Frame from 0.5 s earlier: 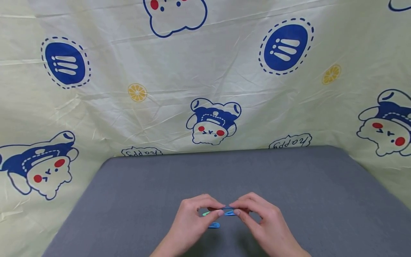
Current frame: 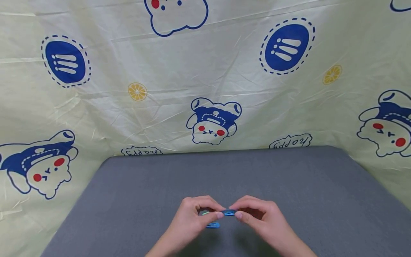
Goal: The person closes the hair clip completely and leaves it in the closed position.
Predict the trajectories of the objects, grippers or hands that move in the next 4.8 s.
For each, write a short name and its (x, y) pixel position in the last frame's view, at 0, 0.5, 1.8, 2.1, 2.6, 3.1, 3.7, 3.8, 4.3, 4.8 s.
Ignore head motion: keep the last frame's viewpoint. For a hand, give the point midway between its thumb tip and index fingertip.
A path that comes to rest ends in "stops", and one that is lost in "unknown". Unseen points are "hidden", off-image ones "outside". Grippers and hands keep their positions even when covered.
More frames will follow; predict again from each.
blue snap hair clip: (229, 211) (229, 214) (230, 213) (229, 212) (232, 214) (234, 217) (235, 219) stops
left hand: (233, 211) (233, 213) (231, 212) (230, 213) (232, 214) (234, 218) (235, 220) stops
right hand: (240, 209) (240, 211) (238, 212) (238, 212) (240, 213) (243, 217) stops

